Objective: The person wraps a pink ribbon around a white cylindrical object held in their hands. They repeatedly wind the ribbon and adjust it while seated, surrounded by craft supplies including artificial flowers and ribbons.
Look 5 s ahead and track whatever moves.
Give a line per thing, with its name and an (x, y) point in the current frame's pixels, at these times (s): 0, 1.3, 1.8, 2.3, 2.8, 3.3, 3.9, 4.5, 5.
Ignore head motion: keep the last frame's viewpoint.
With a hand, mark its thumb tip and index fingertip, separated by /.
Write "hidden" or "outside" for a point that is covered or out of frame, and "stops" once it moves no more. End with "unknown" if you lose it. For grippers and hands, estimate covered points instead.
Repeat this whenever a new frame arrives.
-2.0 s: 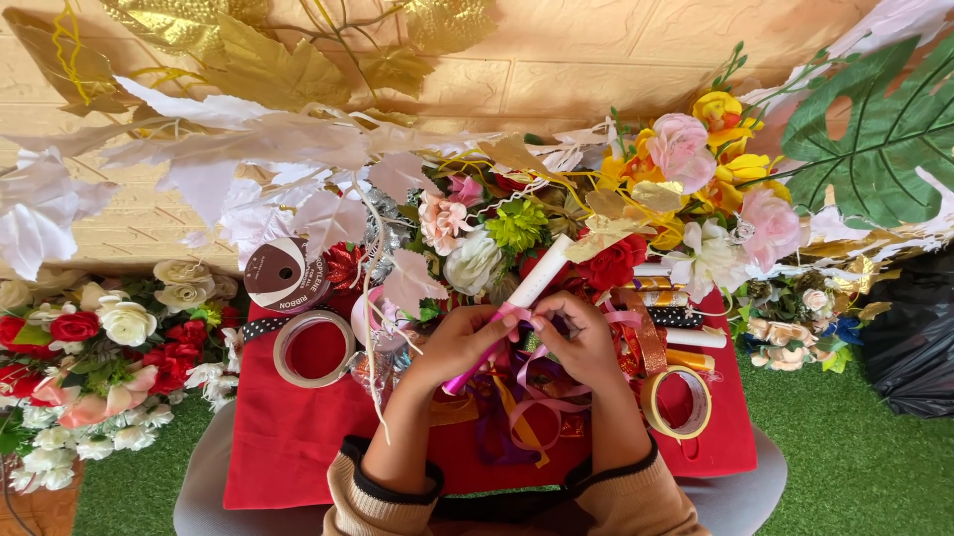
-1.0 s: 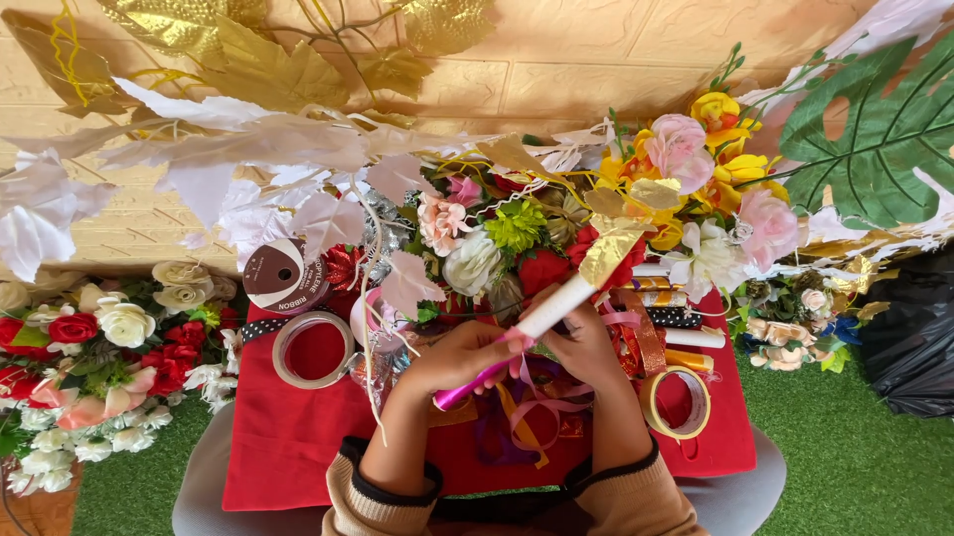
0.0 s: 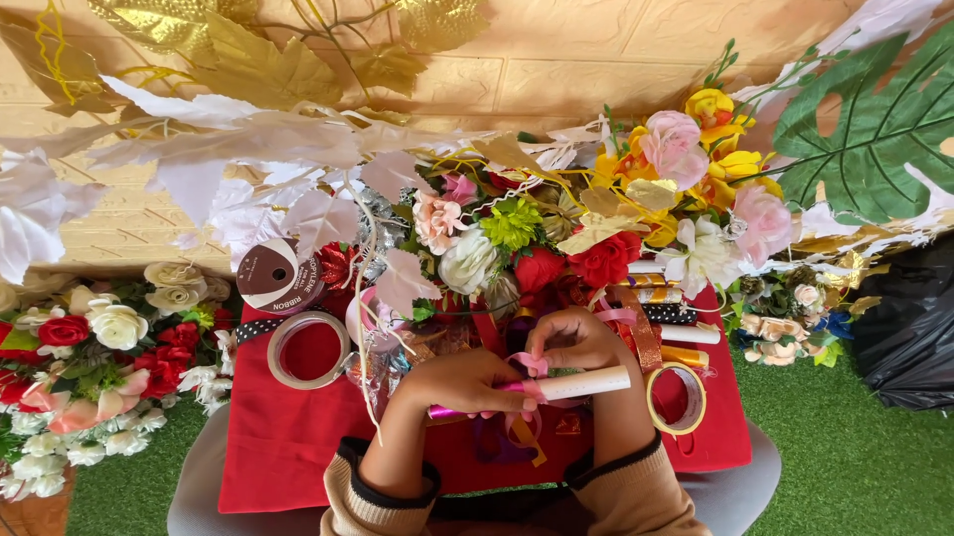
white and magenta tube: (529, 393) (532, 395) (514, 382) (510, 357) (522, 323) (502, 307) (494, 304) (440, 280) (397, 273)
pink satin ribbon: (531, 369) (541, 374) (535, 358) (525, 345) (514, 342) (532, 323) (555, 320) (578, 299) (549, 323)
left hand: (535, 405)/(525, 420) (532, 401)/(520, 412) (536, 394)/(508, 404) (527, 369)/(501, 385) (528, 346)/(499, 363) (512, 323)/(502, 346) (500, 306)/(500, 338) (438, 280)/(461, 303) (400, 284)/(424, 296)
right hand: (541, 363)/(537, 358) (556, 378)/(540, 363) (533, 352)/(519, 334) (536, 355)/(523, 318) (538, 350)/(516, 315) (563, 341)/(545, 335) (656, 355)/(627, 337) (757, 321)/(759, 293) (780, 331)/(753, 314)

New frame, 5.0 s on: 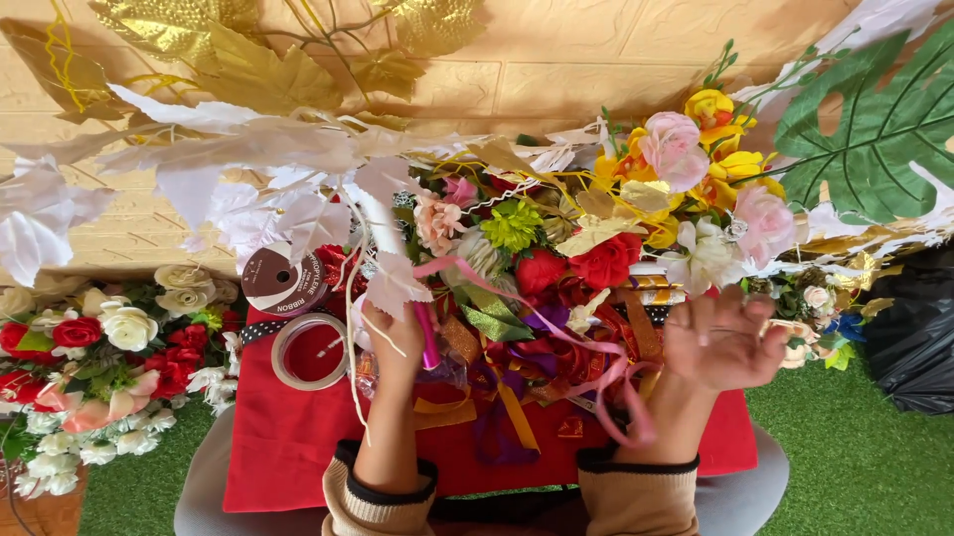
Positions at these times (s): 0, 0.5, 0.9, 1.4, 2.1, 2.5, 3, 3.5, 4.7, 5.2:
white and magenta tube: (400, 275) (501, 313) (503, 315) (508, 324) (509, 327) (506, 327) (508, 316) (514, 316) (506, 319) (507, 328)
pink satin ribbon: (552, 325) (514, 309) (515, 317) (511, 324) (512, 322) (512, 323) (517, 309) (517, 316) (511, 318) (508, 328)
left hand: (403, 286)/(426, 298) (507, 313)/(507, 344) (507, 311)/(507, 346) (498, 306)/(512, 359) (512, 348)/(538, 313) (507, 345)/(531, 329) (514, 338)/(516, 291) (505, 329)/(522, 305) (504, 327)/(516, 305) (506, 343)/(519, 316)
right hand: (784, 332)/(756, 314) (533, 327)/(530, 298) (530, 323)/(530, 320) (535, 320)/(532, 321) (532, 316)/(530, 318) (528, 319)/(527, 320) (534, 310)/(531, 313) (538, 315)/(534, 315) (527, 317)/(525, 316) (526, 328)/(525, 327)

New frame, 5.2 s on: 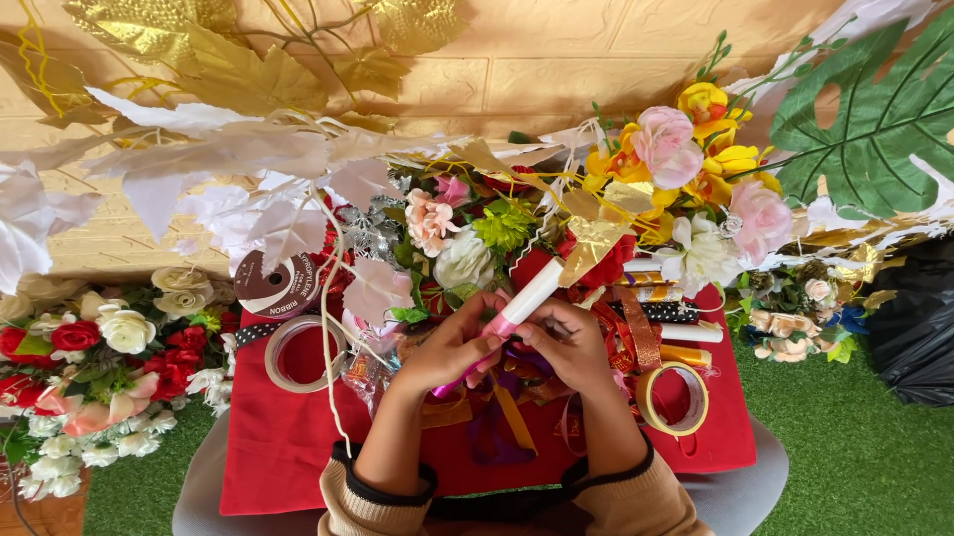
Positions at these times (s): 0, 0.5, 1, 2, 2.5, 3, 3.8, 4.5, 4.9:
white and magenta tube: (499, 328) (493, 316) (492, 313) (499, 325) (484, 291) (489, 288) (495, 294) (474, 292) (490, 306)
pink satin ribbon: (501, 328) (504, 311) (497, 313) (499, 325) (501, 301) (501, 306) (502, 299) (506, 302) (503, 309)
left hand: (498, 343)/(512, 315) (500, 332)/(501, 303) (485, 321)/(495, 291) (494, 349)/(495, 321) (493, 311)/(475, 292) (493, 305)/(485, 301) (480, 302)/(476, 298) (481, 306)/(459, 299) (496, 326)/(473, 310)
right hand: (519, 327)/(517, 326) (521, 323)/(520, 324) (510, 321)/(507, 322) (523, 320)/(516, 310) (521, 316)/(516, 313) (516, 334)/(510, 332) (523, 306)/(523, 301) (539, 302)/(536, 290) (510, 322)/(509, 296)

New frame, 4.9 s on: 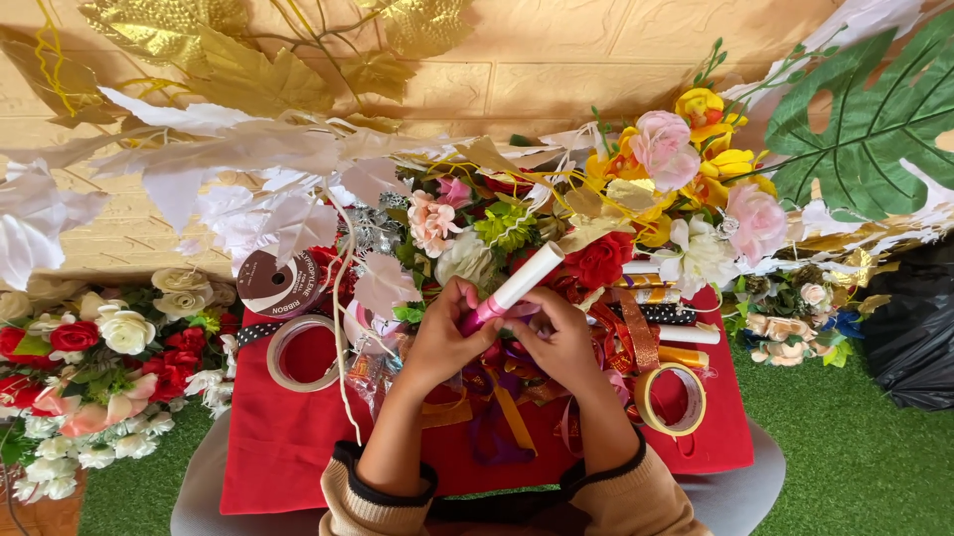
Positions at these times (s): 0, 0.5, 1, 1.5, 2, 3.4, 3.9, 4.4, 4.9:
white and magenta tube: (490, 307) (480, 310) (488, 318) (504, 348) (513, 359) (513, 301) (486, 281) (506, 287) (485, 278)
pink satin ribbon: (504, 310) (496, 319) (502, 321) (507, 345) (518, 337) (515, 299) (494, 289) (514, 303) (492, 303)
left hand: (497, 326)/(474, 311) (487, 325)/(468, 310) (471, 310)/(479, 309) (499, 339)/(508, 341) (512, 360)/(524, 346) (501, 314)/(511, 308) (478, 296)/(487, 287) (498, 303)/(501, 295) (481, 293)/(484, 286)
right hand: (511, 323)/(509, 297) (523, 322)/(521, 318) (530, 320)/(530, 314) (519, 327)/(516, 327) (520, 337)/(520, 331) (531, 294)/(535, 273) (509, 335)/(499, 343) (526, 324)/(519, 326) (514, 355)/(484, 343)

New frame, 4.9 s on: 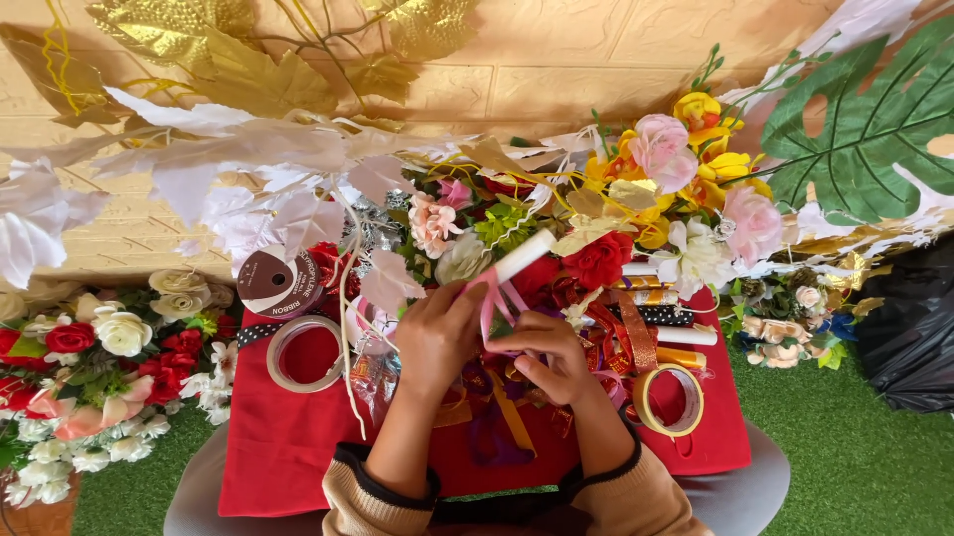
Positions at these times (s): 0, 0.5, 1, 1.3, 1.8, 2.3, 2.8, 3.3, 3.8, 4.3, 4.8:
white and magenta tube: (486, 280) (409, 252) (388, 265) (432, 271) (478, 281) (476, 283) (484, 286) (483, 286) (491, 292) (497, 301) (499, 304)
pink satin ribbon: (493, 305) (511, 290) (574, 292) (529, 302) (528, 315) (520, 315) (526, 309) (520, 314) (526, 308) (529, 312) (532, 315)
left hand: (482, 295)/(485, 288) (402, 280)/(389, 282) (400, 275)/(375, 264) (448, 280)/(429, 295) (485, 293)/(483, 281) (481, 294)/(461, 271) (497, 299)/(468, 270) (502, 301)/(477, 285) (502, 302)/(482, 282) (483, 294)/(485, 287) (514, 336)/(496, 296)
right hand: (516, 356)/(486, 345) (664, 322)/(638, 298) (748, 305)/(747, 291) (641, 289)/(619, 278) (533, 319)/(541, 296) (508, 314)/(509, 310) (522, 304)/(523, 303) (516, 308)/(516, 306) (517, 301)/(517, 302) stops

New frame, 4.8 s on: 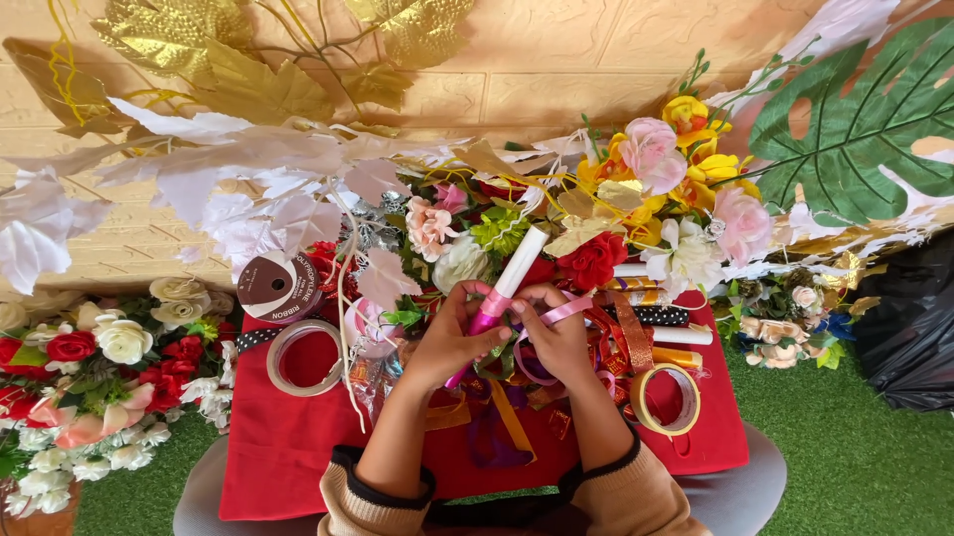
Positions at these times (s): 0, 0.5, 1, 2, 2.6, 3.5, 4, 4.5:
left hand: (510, 336)/(492, 297) (505, 328)/(495, 299) (502, 327)/(497, 298) (501, 328)/(495, 295) (498, 328)/(501, 306) (504, 328)/(500, 302) (499, 323)/(499, 296) (495, 313)/(499, 291)

